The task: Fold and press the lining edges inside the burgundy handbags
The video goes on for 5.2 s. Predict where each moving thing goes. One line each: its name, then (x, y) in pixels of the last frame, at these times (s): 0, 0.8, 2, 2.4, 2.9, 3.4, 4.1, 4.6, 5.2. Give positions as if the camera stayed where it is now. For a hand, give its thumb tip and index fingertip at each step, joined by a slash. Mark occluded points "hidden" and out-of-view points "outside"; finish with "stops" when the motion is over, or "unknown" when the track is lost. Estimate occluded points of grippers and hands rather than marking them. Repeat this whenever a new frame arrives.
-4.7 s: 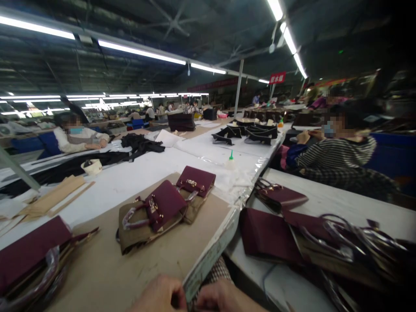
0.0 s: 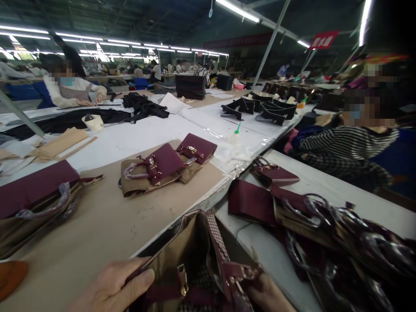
burgundy and olive handbag: (192, 273) (156, 266) (161, 259) (161, 262) (162, 263) (168, 256) (162, 260) stops
left hand: (147, 278)/(155, 265) (129, 247)/(133, 243) (154, 217)/(152, 224) (153, 214)/(150, 219) (166, 220)/(166, 223) (161, 226)/(160, 238) (138, 243)/(137, 240) (151, 232)/(146, 238) (161, 220)/(154, 238)

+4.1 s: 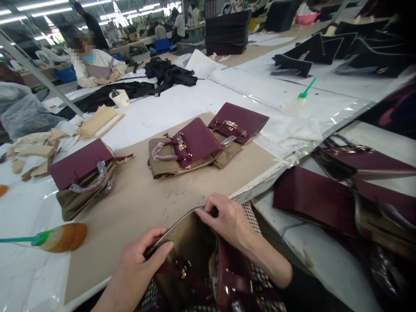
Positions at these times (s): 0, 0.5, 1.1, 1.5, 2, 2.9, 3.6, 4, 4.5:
burgundy and olive handbag: (198, 264) (200, 262) (201, 266) (206, 271) (204, 264) (224, 287) (243, 304) (243, 300) (241, 298)
left hand: (171, 241)/(169, 231) (185, 232)/(179, 235) (195, 218)/(188, 237) (172, 254)/(180, 242) (209, 222)/(203, 218) (216, 228)/(226, 228) (233, 255)/(236, 249) (231, 255)/(232, 251) (235, 253)/(229, 253)
right hand: (199, 209)/(210, 214) (200, 209)/(208, 211) (207, 211)/(204, 212) (208, 213)/(205, 215) (208, 214)/(205, 215) outside/(300, 254) (293, 294)/(291, 272) (290, 297)/(289, 286) (292, 288)/(291, 305)

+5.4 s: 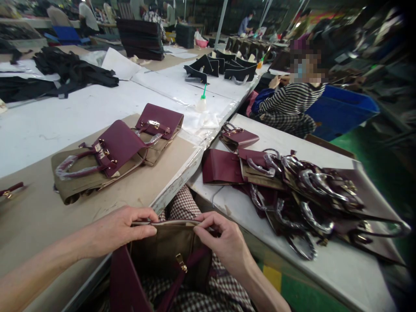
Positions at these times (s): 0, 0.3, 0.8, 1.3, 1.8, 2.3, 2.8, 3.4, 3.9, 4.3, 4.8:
burgundy and olive handbag: (164, 264) (163, 263) (167, 267) (168, 266) (166, 272) (161, 268) (158, 271) (154, 266) (157, 271) (187, 267) (177, 268)
left hand: (157, 230)/(155, 233) (155, 227)/(157, 226) (192, 232)/(192, 234) (192, 226)/(184, 231) (192, 231)/(186, 219) (157, 227)/(157, 227) (154, 228)/(153, 232) (129, 231)/(125, 237) (127, 234)/(116, 248) (150, 226)/(153, 222) (143, 237)/(149, 241)
right hand: (198, 228)/(200, 232) (199, 229)/(201, 233) (200, 233)/(202, 236) (199, 233)/(191, 222) (198, 231)/(193, 233) (192, 234)/(177, 230) (184, 241)/(175, 245) (154, 228)/(138, 227) (134, 235)/(150, 237) (167, 222)/(178, 230) (169, 223)/(150, 222)

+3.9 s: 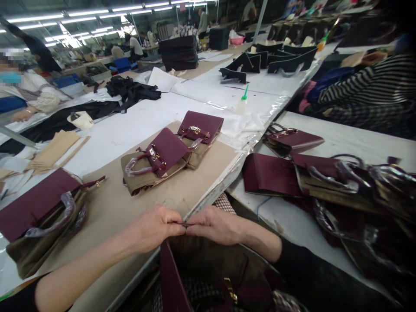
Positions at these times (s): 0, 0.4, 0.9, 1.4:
burgundy and olive handbag: (214, 273) (246, 280) (235, 276) (223, 296)
left hand: (184, 231)/(175, 241) (203, 227)/(204, 224) (199, 237)/(203, 242) (193, 233)/(180, 249)
right hand: (189, 233)/(204, 238) (220, 228)/(233, 237) (221, 228)/(201, 224) (202, 226)/(195, 228)

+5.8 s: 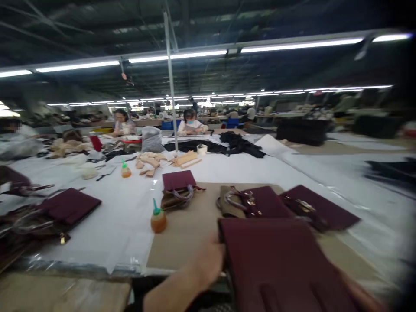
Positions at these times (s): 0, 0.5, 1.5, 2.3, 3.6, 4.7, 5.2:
burgundy and olive handbag: (280, 273) (293, 311) outside outside outside outside outside
left hand: (250, 239)/(255, 253) (270, 252)/(280, 273) (305, 278)/(332, 260) (278, 309)/outside outside outside outside

